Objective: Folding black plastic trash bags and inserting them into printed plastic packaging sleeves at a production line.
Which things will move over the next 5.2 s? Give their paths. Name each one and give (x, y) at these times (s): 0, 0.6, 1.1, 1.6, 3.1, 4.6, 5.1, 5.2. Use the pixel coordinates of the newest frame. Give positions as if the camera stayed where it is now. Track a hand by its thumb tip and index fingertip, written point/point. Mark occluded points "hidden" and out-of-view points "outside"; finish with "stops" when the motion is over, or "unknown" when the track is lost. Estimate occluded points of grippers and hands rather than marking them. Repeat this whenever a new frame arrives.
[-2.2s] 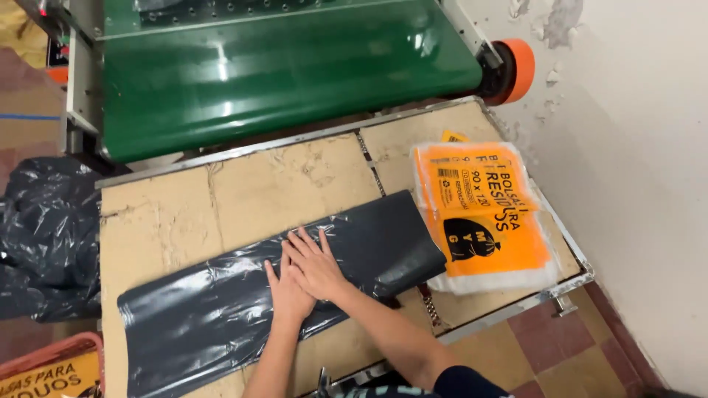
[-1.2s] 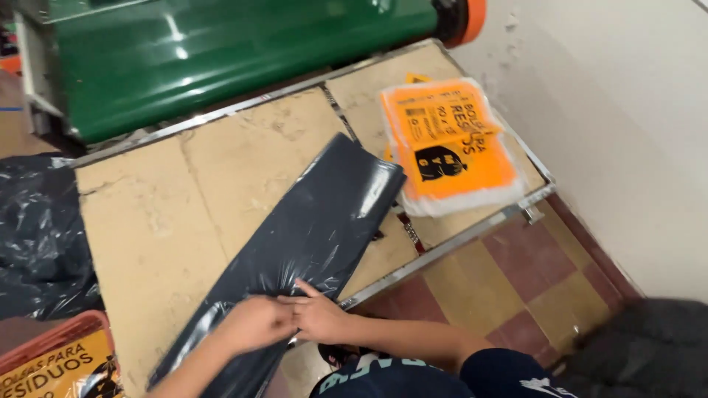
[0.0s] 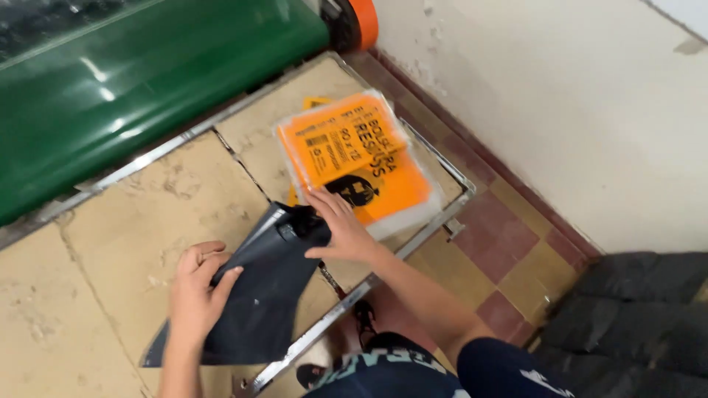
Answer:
black trash bag bundle: (252, 296) (356, 286) (343, 269) (278, 194) (193, 367) (232, 354) outside outside
orange printed packaging sleeve: (360, 166) (356, 167) (353, 158) (151, 271) (53, 361) (164, 340) outside outside
orange printed packaging sleeve: hidden hidden hidden (219, 153) (146, 159) stops
left hand: (237, 267)/(232, 259) (363, 231)/(357, 222) (301, 173)/(306, 182) (119, 365)/(119, 368) outside outside outside outside
right hand: (303, 255)/(303, 196) (405, 289)/(400, 284) (397, 274)/(393, 267) (303, 200)/(304, 194) (254, 367)/(268, 362) (274, 289)/(282, 290) outside outside

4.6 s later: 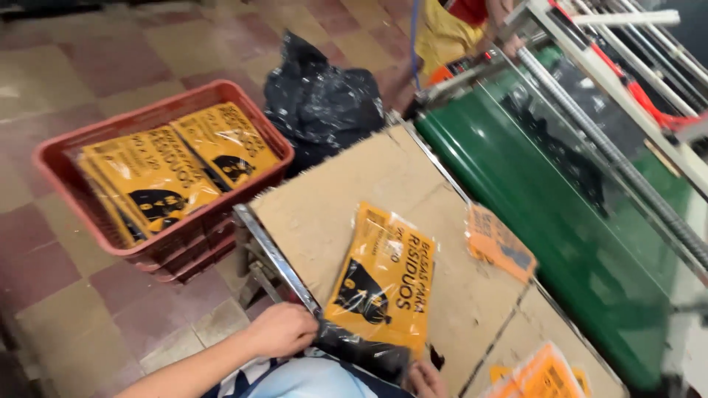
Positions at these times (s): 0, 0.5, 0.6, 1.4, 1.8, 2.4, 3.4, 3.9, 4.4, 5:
black trash bag bundle: (367, 341) (323, 319) (303, 320) hidden hidden hidden hidden hidden hidden hidden
orange printed packaging sleeve: (382, 282) (341, 301) (318, 301) (184, 173) (233, 165) stops
orange printed packaging sleeve: (500, 243) (500, 243) (500, 243) (500, 243) (500, 245) outside outside outside stops
black trash bag bundle: hidden hidden hidden hidden hidden (594, 160) (545, 204) (510, 228) (518, 256) (491, 248)
left hand: (315, 336)/(301, 338) (307, 306)/(311, 283) (281, 298)/(276, 286) (216, 216)/(211, 212) (304, 249)/(301, 250) (453, 244)/(452, 243) (461, 214)/(458, 212) unknown
right hand: (410, 366)/(409, 374) (369, 324)/(371, 343) (351, 314)/(340, 341) (446, 273)/(452, 257) (490, 257)/(493, 233) outside outside (548, 372)/(559, 377) outside (519, 367)/(536, 373)

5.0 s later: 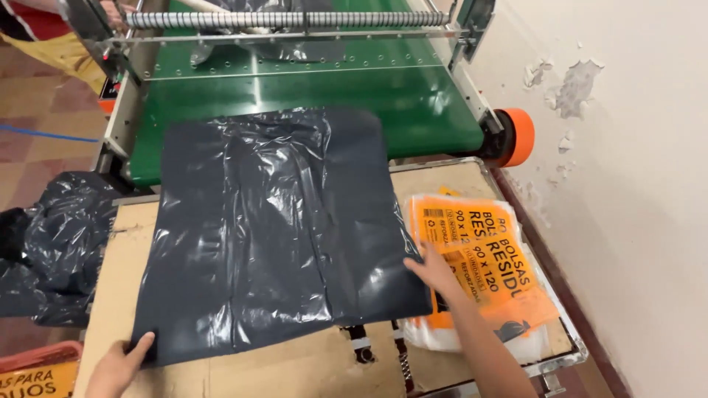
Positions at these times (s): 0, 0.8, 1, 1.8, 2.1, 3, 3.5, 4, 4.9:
black trash bag bundle: (277, 232) (230, 299) (233, 305) (259, 243) (268, 242) (247, 282) (250, 283) (273, 289) (224, 334)
left hand: (153, 332)/(138, 353) outside/(220, 391) outside/(193, 363) (228, 265)/(219, 238) (228, 244)/(221, 225) (140, 274)/(142, 255) (237, 247)/(229, 223) (162, 248)/(160, 235) outside/(113, 391)
right hand: (402, 260)/(420, 241) outside/(297, 372) (299, 378)/(300, 341) (297, 233)/(300, 207) (357, 165)/(378, 161) (384, 239)/(375, 238) (290, 243)/(291, 213) (357, 212)/(353, 204) (388, 313)/(381, 321)

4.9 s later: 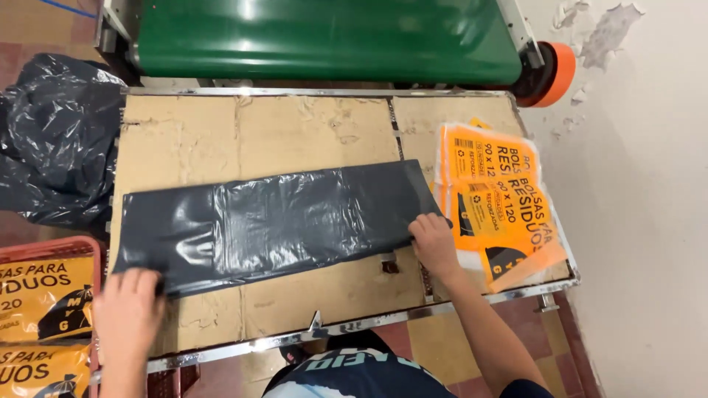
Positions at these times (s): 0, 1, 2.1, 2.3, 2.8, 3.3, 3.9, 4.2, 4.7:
orange printed packaging sleeve: (509, 227) (509, 227) (509, 227) (509, 227) (509, 227) (509, 227) (509, 227) (499, 216) (382, 196)
black trash bag bundle: (282, 227) (285, 202) (277, 238) (283, 263) (347, 232) (350, 235) (453, 282) (506, 348) (502, 301)
left hand: (161, 293)/(153, 277) (244, 212)/(222, 181) (212, 315)/(214, 313) (263, 302)/(256, 298) (277, 227)/(277, 233) (320, 207)/(294, 191) (487, 211)/(482, 207) (471, 191)/(454, 175) (325, 177)/(323, 164)
right hand: (422, 228)/(416, 234) (326, 192)/(336, 159) (262, 296)/(252, 267) (256, 329)/(251, 311) (364, 267)/(341, 269) (400, 223)/(423, 206) (495, 295)/(503, 309) (564, 389)/(559, 373) (558, 336)/(560, 322)

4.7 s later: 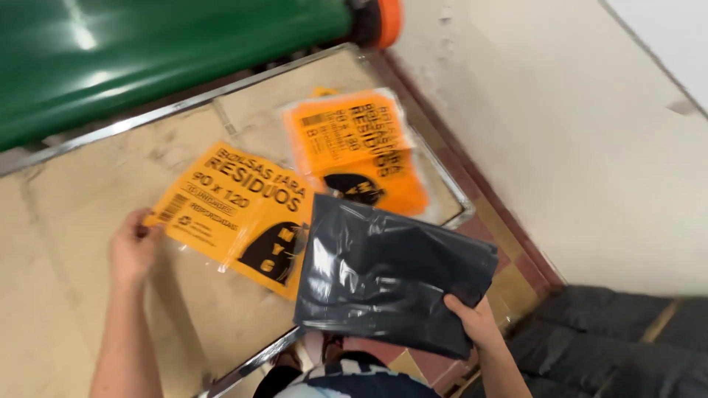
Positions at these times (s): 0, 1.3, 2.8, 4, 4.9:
orange printed packaging sleeve: (238, 218) (95, 257) (53, 245) (116, 290) (171, 289)
black trash bag bundle: (393, 276) (263, 333) (159, 334) (210, 351) (247, 347)
left hand: (160, 227)/(152, 213) (143, 315)/(147, 313) (44, 335)/(41, 334) outside/(149, 394) outside/(182, 383)
right hand: (446, 294)/(454, 272) (311, 313)/(322, 290) (206, 345)/(211, 342) (234, 279)/(248, 280) (287, 283)/(295, 283)

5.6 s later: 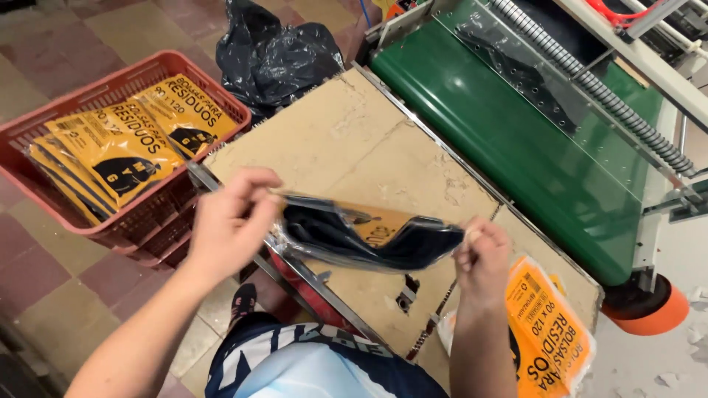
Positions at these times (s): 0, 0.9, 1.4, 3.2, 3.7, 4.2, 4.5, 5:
orange printed packaging sleeve: (371, 227) (93, 86) (142, 56) hidden hidden hidden (318, 40) (318, 40)
black trash bag bundle: (365, 241) (91, 86) hidden hidden hidden hidden hidden hidden
black trash bag bundle: hidden hidden hidden (481, 110) (397, 156) (429, 128) (426, 151) (414, 145)
left hand: (272, 201)/(279, 186) (25, 72)/(34, 76) (186, 107)/(183, 113) (425, 109)/(422, 106) unknown
right hand: (465, 231)/(463, 242) (242, 75)/(239, 81) (356, 157)/(351, 164) (479, 272)/(490, 270) (470, 323)/(482, 325) (527, 256)/(515, 261) (477, 261)/(486, 272) (480, 280)/(500, 281)

